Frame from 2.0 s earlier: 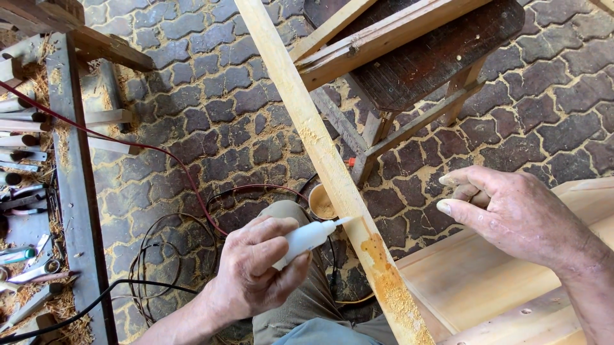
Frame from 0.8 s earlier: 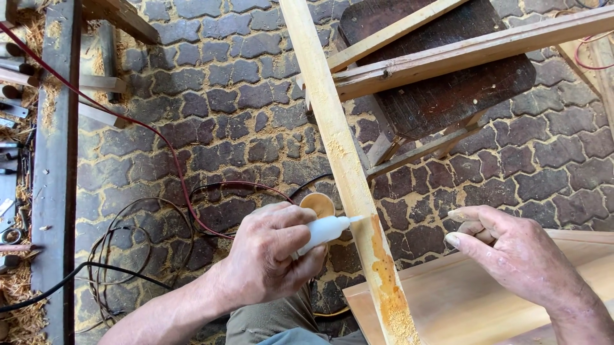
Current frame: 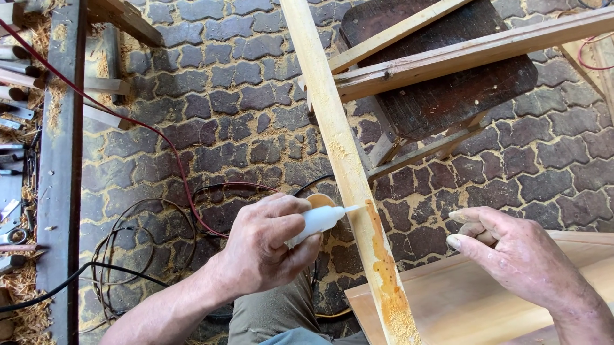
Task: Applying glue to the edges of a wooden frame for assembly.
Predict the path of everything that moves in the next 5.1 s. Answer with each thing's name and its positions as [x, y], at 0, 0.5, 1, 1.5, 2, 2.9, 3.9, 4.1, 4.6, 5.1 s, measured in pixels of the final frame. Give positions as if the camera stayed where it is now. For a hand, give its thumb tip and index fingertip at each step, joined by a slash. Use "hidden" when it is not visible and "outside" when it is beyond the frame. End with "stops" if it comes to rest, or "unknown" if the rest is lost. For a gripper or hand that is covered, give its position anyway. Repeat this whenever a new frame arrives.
small white glue bottle: [317, 221] [314, 215] [312, 232] [308, 231] [316, 253] [325, 275] [561, 205] [561, 194] [545, 188] [545, 192]
left hand: [317, 238]/[293, 240] [316, 229]/[297, 234] [312, 250]/[289, 252] [310, 246]/[294, 248] [315, 270]/[291, 274] [325, 296]/[300, 295] [300, 176]/[289, 195] [311, 206]/[318, 206] [326, 201]/[330, 197] [284, 181]/[292, 183]
right hand: [451, 239]/[457, 218] [451, 240]/[459, 219] [450, 243]/[459, 222] [450, 243]/[458, 220] [448, 243]/[457, 220] [450, 242]/[457, 219] [553, 213]/[555, 194] [554, 198]/[552, 193] [535, 196]/[539, 176] [530, 205]/[549, 185]

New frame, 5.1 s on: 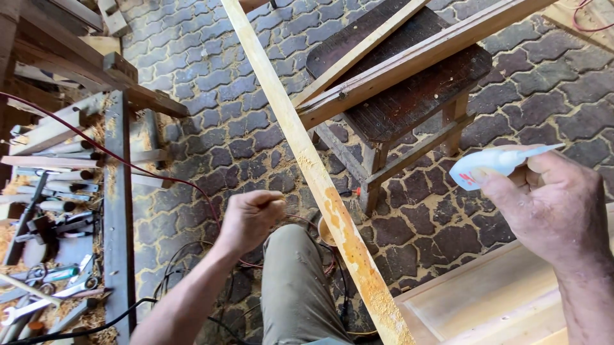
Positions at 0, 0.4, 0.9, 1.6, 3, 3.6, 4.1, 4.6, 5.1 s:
small white glue bottle: [491, 164] [491, 168] [487, 174] [485, 173] [505, 196] [421, 206] [285, 118] [225, 151] [246, 167]
left hand: [280, 202]/[287, 202] [325, 209]/[325, 224] [341, 299]/[334, 245] [336, 269]/[333, 218] [309, 267]/[325, 225] [285, 214]/[302, 179] [279, 141]/[283, 135] [225, 162]/[232, 149] [244, 176]/[239, 178]
right hand: [480, 178]/[495, 157] [481, 180]/[494, 163] [475, 183]/[490, 168] [477, 182]/[490, 171] [505, 208]/[513, 187] [409, 221]/[428, 193] [300, 156]/[313, 119] [309, 156]/[288, 134] [335, 198]/[309, 175]

